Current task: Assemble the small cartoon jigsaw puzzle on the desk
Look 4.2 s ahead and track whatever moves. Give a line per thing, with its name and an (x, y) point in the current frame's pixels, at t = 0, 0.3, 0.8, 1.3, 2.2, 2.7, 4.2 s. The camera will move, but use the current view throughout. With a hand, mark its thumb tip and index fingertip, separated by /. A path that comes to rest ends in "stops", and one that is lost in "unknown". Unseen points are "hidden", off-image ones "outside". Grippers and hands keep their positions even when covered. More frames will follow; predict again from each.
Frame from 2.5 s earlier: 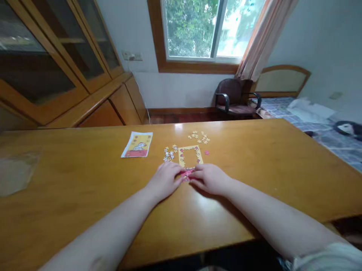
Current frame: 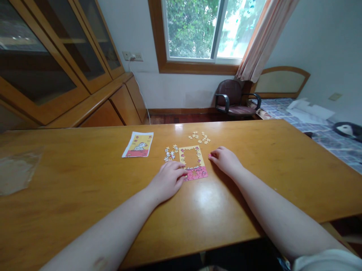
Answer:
pink puzzle piece: (209, 157) (209, 157) (208, 161) (207, 160) (198, 171) (194, 172) hidden
right hand: (209, 156)/(210, 157) (210, 158)/(211, 158) (208, 160)/(209, 158) (210, 163)/(208, 160) (200, 171)/(199, 172) (195, 173)/(194, 173) (195, 176)/(196, 178)

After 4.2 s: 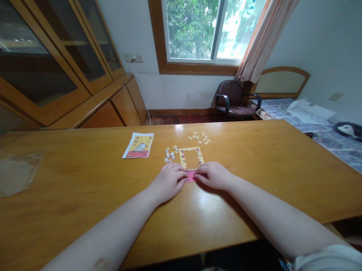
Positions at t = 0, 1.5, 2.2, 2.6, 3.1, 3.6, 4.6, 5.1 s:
partly assembled cartoon jigsaw puzzle: (193, 164) (193, 171) stops
white patterned puzzle piece: (166, 160) (166, 160) (165, 161) (165, 161) (168, 161) (169, 161) (189, 179) (191, 178)
left hand: (186, 178)/(189, 180) (164, 161)/(166, 156) (163, 162)/(162, 161) (162, 163)/(162, 163) (169, 163)/(170, 158) (169, 162)/(170, 160) (188, 182)/(189, 179) (187, 183)/(185, 176)
right hand: (195, 176)/(196, 179) (198, 186)/(195, 178) (197, 181)/(195, 178) (197, 181)/(195, 178) (196, 181)/(195, 178) (197, 180)/(196, 178) (194, 179)/(193, 178) (193, 193)/(187, 183)

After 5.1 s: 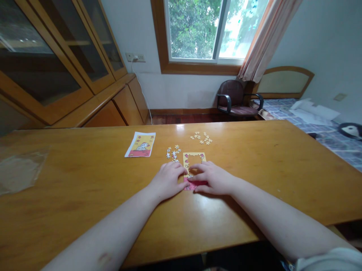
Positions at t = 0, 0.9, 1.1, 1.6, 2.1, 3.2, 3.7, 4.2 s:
white patterned puzzle piece: (169, 155) (169, 155) (169, 155) (169, 155) (169, 155) (168, 155) (165, 157) (162, 160)
left hand: (188, 183)/(187, 175) (189, 183)/(186, 175) (189, 183)/(187, 175) (189, 183)/(187, 175) (189, 184)/(187, 176) (161, 161)/(169, 152) (158, 158)/(165, 153) (161, 159)/(161, 160)
right hand: (194, 192)/(189, 182) (199, 183)/(196, 178) (199, 184)/(197, 179) (198, 184)/(197, 180) (198, 182)/(197, 178) (198, 178)/(195, 174) stops

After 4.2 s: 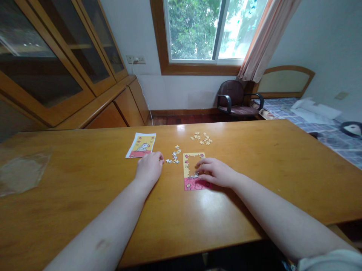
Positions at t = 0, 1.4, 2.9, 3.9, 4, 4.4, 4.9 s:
white patterned puzzle piece: (163, 160) hidden (191, 174) stops
left hand: (162, 160)/(162, 161) (188, 181)/(186, 176) (189, 181)/(188, 177) (189, 181)/(188, 174) (189, 182)/(188, 175) (189, 181)/(189, 176) (189, 182)/(190, 177)
right hand: (199, 178)/(196, 175) (196, 191)/(189, 177) (192, 177)/(191, 173) (194, 175)/(194, 174) stops

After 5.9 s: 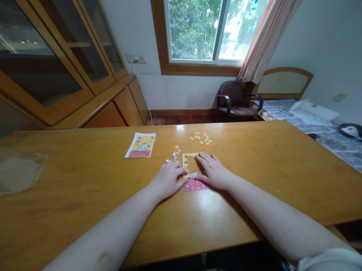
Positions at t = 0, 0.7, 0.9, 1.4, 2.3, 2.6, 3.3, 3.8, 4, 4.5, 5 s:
white patterned puzzle piece: hidden hidden hidden (174, 155) (174, 155) (174, 155) (174, 155) (172, 157) (171, 158) (169, 161) (170, 161)
left hand: (187, 179)/(187, 176) (167, 157)/(171, 156) (163, 153)/(166, 151) (161, 153)/(164, 151) (164, 164)/(165, 164) (165, 164)/(166, 161) (166, 163)/(170, 161) (173, 162)/(174, 155) (175, 161)/(176, 152) (172, 159)/(171, 160) (171, 161)/(171, 163)

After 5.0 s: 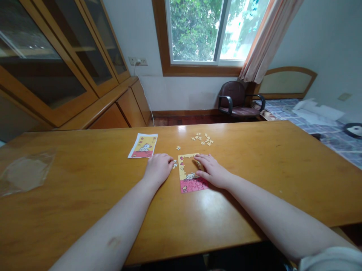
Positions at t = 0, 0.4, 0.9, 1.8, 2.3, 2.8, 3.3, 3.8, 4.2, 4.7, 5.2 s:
white patterned puzzle piece: (171, 161) (172, 162) (190, 172) (195, 176) (193, 172) (193, 172) (193, 171) (193, 171) (198, 173) stops
left hand: (173, 161)/(173, 163) (173, 162)/(172, 163) (187, 173)/(188, 173) (194, 178)/(195, 178) (190, 174)/(189, 173) (190, 174)/(189, 173) (190, 173)/(188, 173) (190, 174)/(190, 171) (190, 182)/(191, 174) (191, 188)/(194, 177) (192, 191)/(195, 178)
right hand: (195, 173)/(193, 159) (196, 172)/(193, 159) (193, 179)/(192, 172) (195, 180)/(197, 168) (197, 175)/(198, 172) (197, 173)/(197, 173) (198, 172)/(197, 173) (200, 171)/(198, 173) (203, 175)/(200, 177) stops

